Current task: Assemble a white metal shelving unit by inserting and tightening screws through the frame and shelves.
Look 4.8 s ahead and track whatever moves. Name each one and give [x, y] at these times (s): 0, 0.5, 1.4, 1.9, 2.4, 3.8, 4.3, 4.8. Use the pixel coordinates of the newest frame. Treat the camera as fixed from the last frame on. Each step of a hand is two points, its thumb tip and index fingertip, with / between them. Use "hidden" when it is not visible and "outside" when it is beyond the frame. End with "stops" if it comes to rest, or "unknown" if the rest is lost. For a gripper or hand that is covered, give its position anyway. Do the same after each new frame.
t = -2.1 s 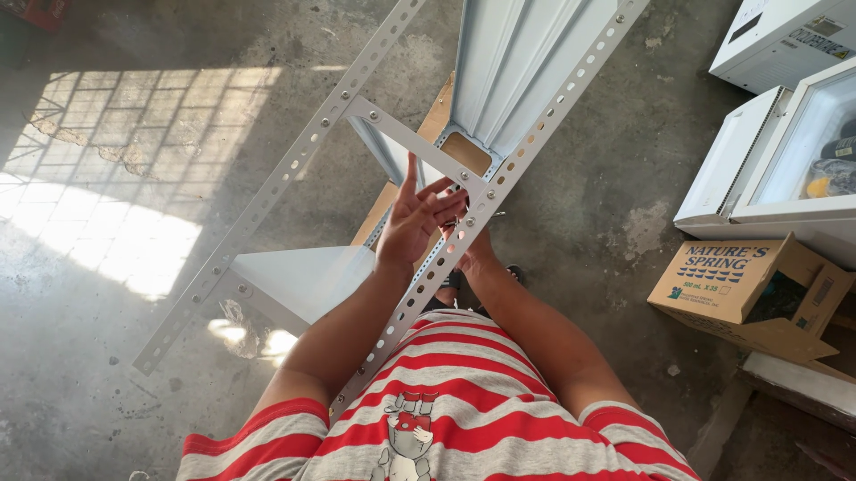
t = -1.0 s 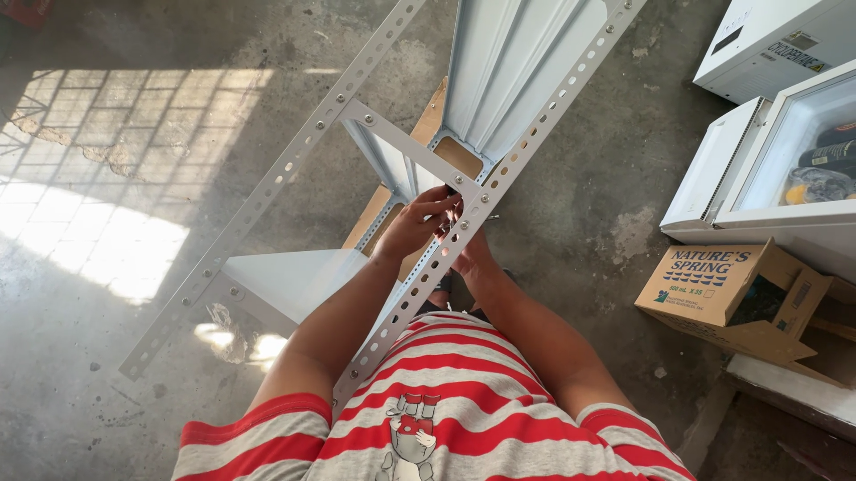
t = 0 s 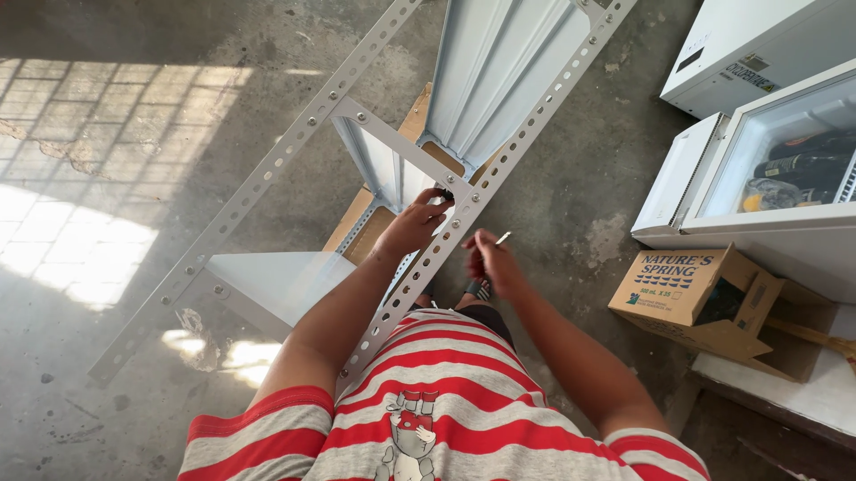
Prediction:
silver T-handle wrench: [496, 244] [527, 213] [433, 191] [440, 204] [423, 193] [450, 154] [527, 205] [499, 208]
right hand: [481, 234]/[468, 247] [508, 199]/[507, 217] [453, 175]/[445, 172] [444, 187]/[444, 184] [450, 180]/[448, 176] [453, 157]/[457, 156] [513, 192]/[501, 195] [495, 202]/[494, 199]

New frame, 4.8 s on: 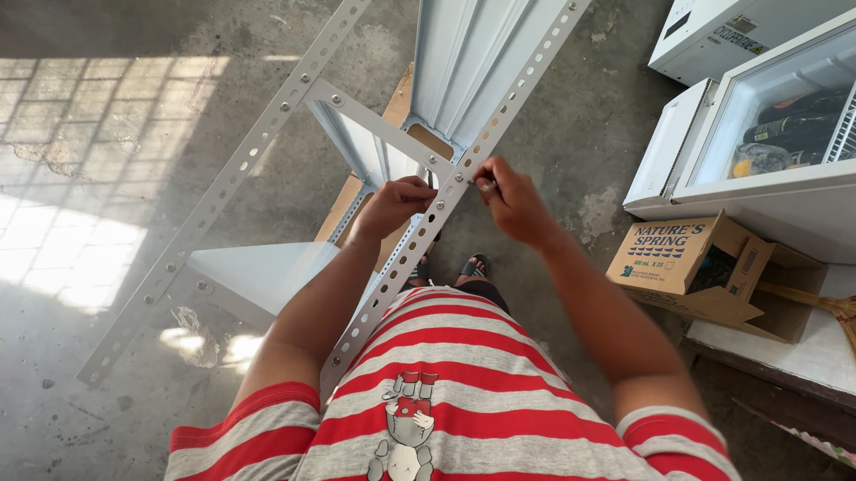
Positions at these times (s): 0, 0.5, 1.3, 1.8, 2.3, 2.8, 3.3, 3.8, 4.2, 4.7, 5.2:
silver T-handle wrench: [487, 184] [486, 200] [478, 217] [479, 203] [481, 193] [494, 195] [504, 189] [480, 209] [476, 211] [478, 197] [467, 242]
black-handled socket driver: [424, 184] [404, 208] hidden hidden hidden hidden hidden hidden hidden hidden [423, 199]
left hand: [432, 202]/[440, 193] [418, 205]/[424, 182] [436, 209]/[430, 185] [433, 208]/[428, 185] [437, 206]/[430, 183] [438, 209]/[432, 184] [438, 209]/[438, 184] [434, 208]/[431, 184] [435, 207]/[430, 183] [436, 206]/[429, 184] [438, 210]/[438, 182]
right hand: [482, 178]/[481, 176] [484, 196]/[483, 191] [473, 192]/[478, 189] [469, 195]/[473, 191] [472, 184]/[474, 188] [475, 179]/[476, 186] [481, 179]/[482, 191] [466, 189]/[468, 194] [463, 187]/[470, 190] [465, 184]/[467, 192] [454, 217]/[461, 215]

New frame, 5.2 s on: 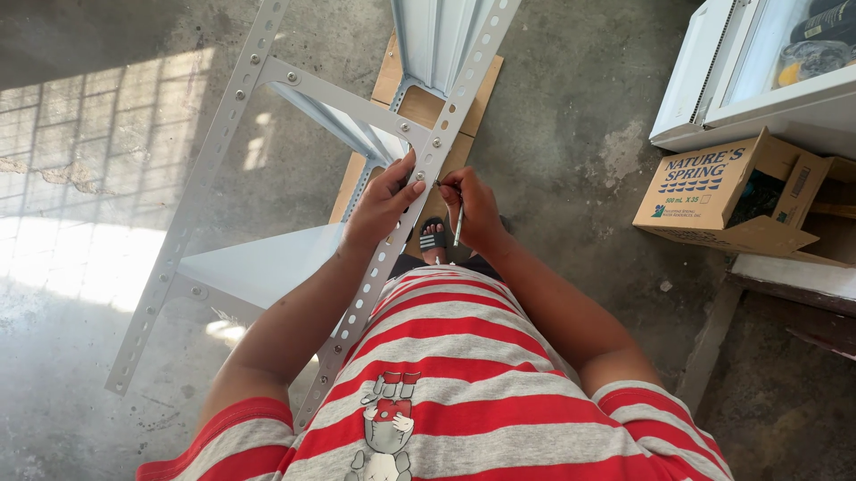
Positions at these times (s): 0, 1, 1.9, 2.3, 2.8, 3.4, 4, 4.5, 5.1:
silver T-handle wrench: [459, 214] [473, 182] [474, 180] [475, 178] [421, 155] [400, 195] [407, 184] [393, 163] [404, 150]
black-handled socket driver: [405, 174] [404, 176] [403, 180] [406, 178] [399, 153] [395, 179] [402, 161] [408, 146] [401, 158]
left hand: [422, 184]/[420, 152] [423, 181]/[419, 149] [423, 184]/[419, 153] [424, 184]/[421, 153] [414, 181]/[419, 152] [412, 202]/[416, 171] [417, 183]/[395, 125] [412, 179]/[394, 111] [413, 175]/[391, 110]
right hand: [441, 188]/[449, 185] [448, 171]/[448, 184] [451, 165]/[444, 180] [451, 167]/[447, 187] [432, 169]/[431, 159] [417, 172]/[421, 168] [432, 162]/[423, 164] [429, 170]/[430, 163] [417, 175]/[403, 155]

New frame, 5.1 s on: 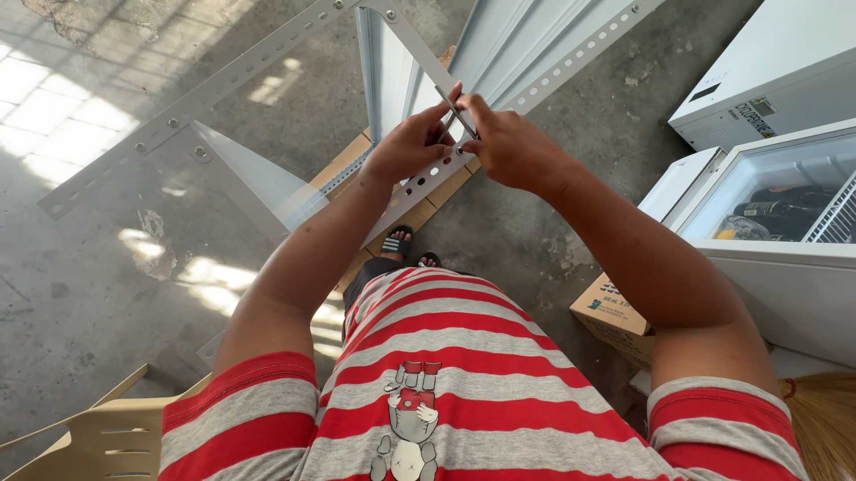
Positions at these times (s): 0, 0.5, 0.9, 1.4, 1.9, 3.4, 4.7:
silver T-handle wrench: [461, 118] [471, 133] [466, 140] [476, 167] [455, 170] [442, 151] [295, 263]
black-handled socket driver: [445, 130] [451, 120] [452, 120] [452, 122] [453, 120] [453, 124] [235, 278]
left hand: [448, 150]/[457, 85] [447, 151]/[456, 80] [449, 151]/[456, 80] [448, 152]/[458, 82] [446, 153]/[458, 81] [457, 157]/[458, 84] [234, 292]/[228, 250]
right hand: [462, 143]/[457, 122] [467, 148]/[472, 145] [459, 149]/[481, 148] [468, 145]/[458, 147] [466, 153]/[480, 142] [464, 149]/[471, 148] [310, 263]/[314, 252]

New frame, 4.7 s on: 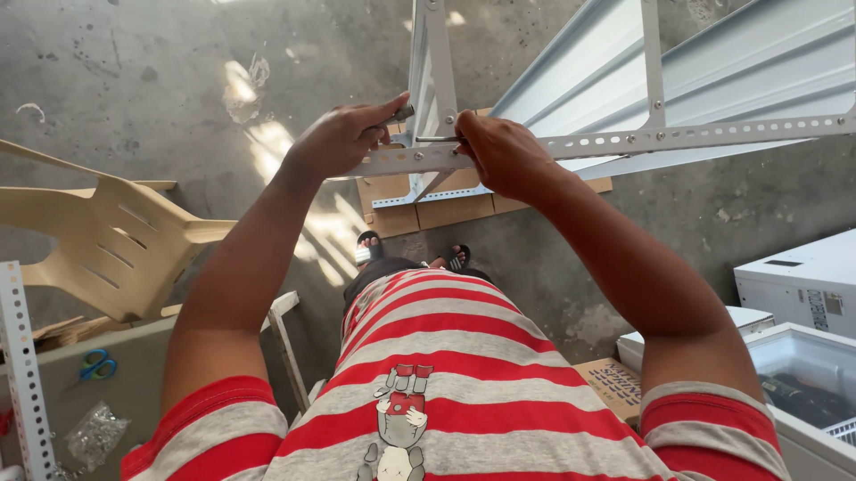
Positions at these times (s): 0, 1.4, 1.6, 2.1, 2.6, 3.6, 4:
silver T-handle wrench: [447, 139] [441, 134] [435, 141] [418, 133] [417, 130] [443, 107] [455, 121]
black-handled socket driver: [392, 119] [395, 137] [387, 140] stops
left hand: [380, 131]/[408, 90] [383, 152]/[414, 112] [387, 156]/[409, 106] [389, 151]/[401, 80] stops
right hand: [458, 147]/[470, 140] [453, 145]/[463, 148] [441, 144]/[462, 146] [435, 140]/[423, 132] [413, 133]/[418, 142] [443, 102]/[437, 120] [454, 97]/[446, 109]

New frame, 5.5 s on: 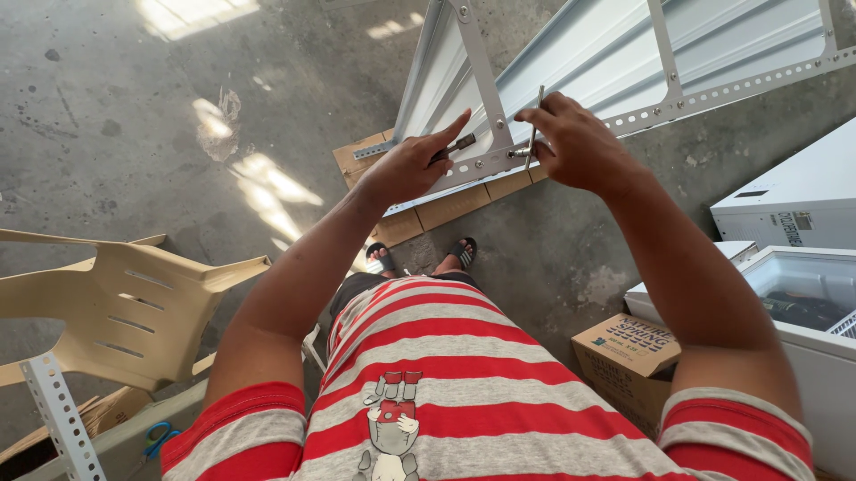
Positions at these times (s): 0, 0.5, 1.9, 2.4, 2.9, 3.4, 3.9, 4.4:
silver T-handle wrench: [531, 138] [525, 165] [516, 148] [528, 167] [534, 155] [511, 161] [508, 163] [520, 181]
right hand: [539, 141]/[520, 118] [527, 162]/[531, 145] [510, 147]/[513, 150] [514, 139]/[513, 154] [524, 137]/[513, 131] [516, 128]/[504, 137] [524, 126]/[512, 128] [522, 150]/[512, 141]

